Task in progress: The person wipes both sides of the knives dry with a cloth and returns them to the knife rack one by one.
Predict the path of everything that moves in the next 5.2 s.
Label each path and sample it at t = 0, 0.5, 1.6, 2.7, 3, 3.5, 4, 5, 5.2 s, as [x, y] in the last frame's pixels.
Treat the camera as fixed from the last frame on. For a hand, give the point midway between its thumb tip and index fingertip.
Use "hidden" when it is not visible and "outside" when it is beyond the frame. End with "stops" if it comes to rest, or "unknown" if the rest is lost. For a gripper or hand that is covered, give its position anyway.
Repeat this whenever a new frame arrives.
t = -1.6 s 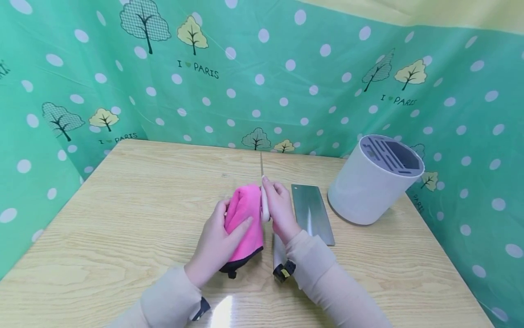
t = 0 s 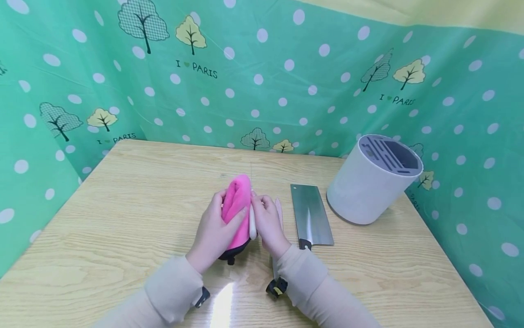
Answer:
pink cloth with black trim: [237, 210] [244, 216] [246, 223] [241, 219] [241, 218] [241, 218] [239, 216] [242, 212] [243, 212]
small knife with cream-white handle: [252, 201] [258, 199] [265, 191] [267, 192] [266, 193] [266, 193] [262, 194] [255, 200] [257, 199]
left hand: [234, 200] [242, 206] [242, 209] [235, 208] [235, 208] [235, 208] [234, 205] [240, 202] [242, 204]
right hand: [248, 198] [253, 194] [263, 189] [260, 191] [257, 194] [258, 192] [253, 191] [247, 196] [249, 195]

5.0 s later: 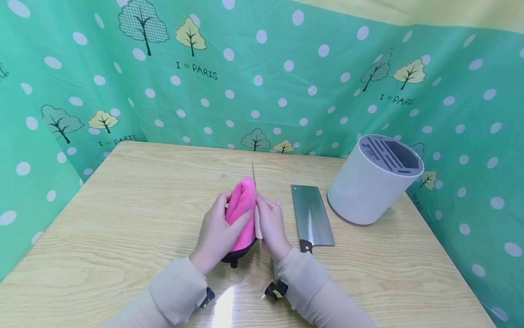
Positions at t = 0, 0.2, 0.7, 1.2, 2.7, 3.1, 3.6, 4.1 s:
pink cloth with black trim: [242, 212] [244, 213] [247, 216] [254, 224] [248, 220] [243, 215] [244, 214] [250, 224]
small knife with cream-white handle: [255, 200] [258, 199] [260, 198] [268, 198] [262, 202] [257, 206] [259, 204] [266, 197]
left hand: [240, 203] [242, 205] [247, 210] [253, 218] [247, 210] [241, 203] [241, 204] [249, 212]
right hand: [247, 197] [249, 195] [251, 194] [256, 191] [254, 195] [251, 202] [253, 198] [259, 191]

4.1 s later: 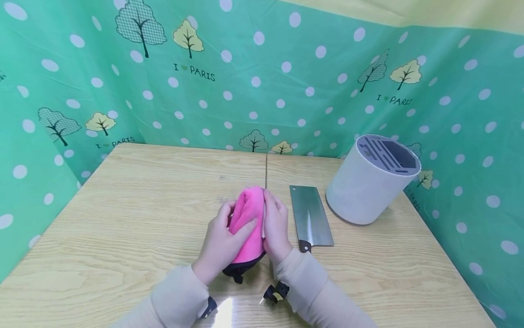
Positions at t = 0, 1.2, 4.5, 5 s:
pink cloth with black trim: [249, 225] [242, 226] [234, 226] [233, 226]
small knife with cream-white handle: [265, 198] [300, 157] hidden hidden
left hand: [248, 213] [238, 214] [229, 213] [228, 212]
right hand: [258, 192] [295, 155] unknown

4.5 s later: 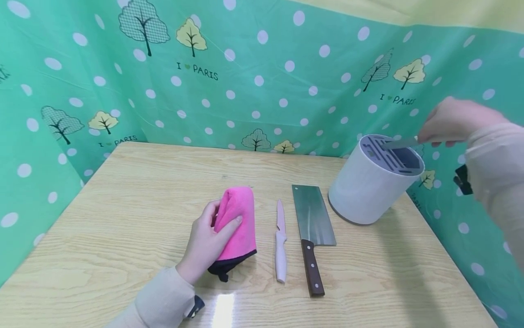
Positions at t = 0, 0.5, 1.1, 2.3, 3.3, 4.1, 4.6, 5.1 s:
pink cloth with black trim: [237, 225] [237, 225] [234, 222] [224, 220] [222, 217] [224, 220] stops
left hand: [233, 212] [231, 212] [227, 210] [215, 204] [215, 202] [218, 206] stops

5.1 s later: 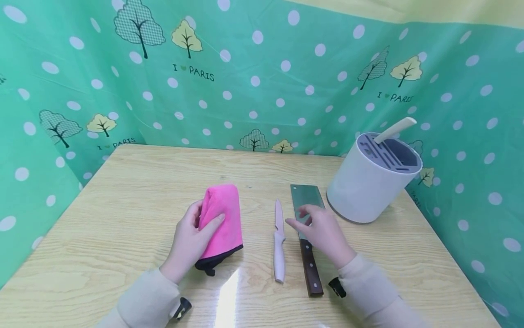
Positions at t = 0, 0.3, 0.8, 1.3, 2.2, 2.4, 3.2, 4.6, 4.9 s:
pink cloth with black trim: [221, 222] [221, 222] [221, 224] [220, 223] [220, 212] [219, 209] [227, 185] [243, 204] [243, 204]
small pale lilac knife: [279, 241] [279, 241] [279, 241] [279, 240] [281, 216] [279, 216] [270, 224] [276, 230] [277, 231]
left hand: [215, 210] [214, 209] [214, 212] [214, 211] [215, 200] [214, 199] [216, 190] [248, 221] [245, 216]
right hand: [290, 218] [279, 234] [273, 251] [277, 252] [284, 229] [284, 229] [275, 233] [268, 234] [269, 233]

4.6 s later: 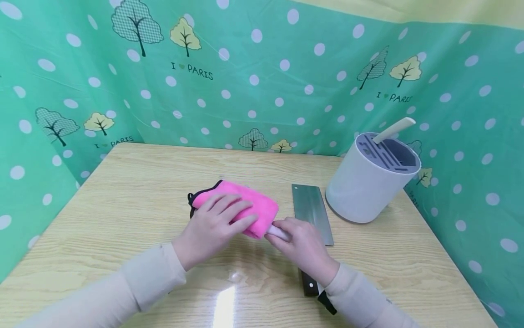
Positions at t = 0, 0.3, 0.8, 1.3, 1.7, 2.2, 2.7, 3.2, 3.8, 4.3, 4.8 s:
pink cloth with black trim: [241, 204] [241, 204] [239, 203] [232, 198] [225, 195] [211, 190] [215, 194] [223, 200] [230, 203] [234, 205] [228, 203]
small pale lilac knife: [274, 231] [275, 231] [274, 230] [270, 223] [273, 222] [275, 221] [272, 220] [268, 222] [270, 224] [272, 227] [269, 223]
left hand: [246, 221] [243, 216] [242, 215] [234, 209] [227, 204] [215, 198] [219, 202] [229, 210] [235, 213] [239, 216] [232, 214]
right hand: [267, 234] [267, 233] [267, 234] [271, 232] [275, 231] [278, 231] [274, 230] stops

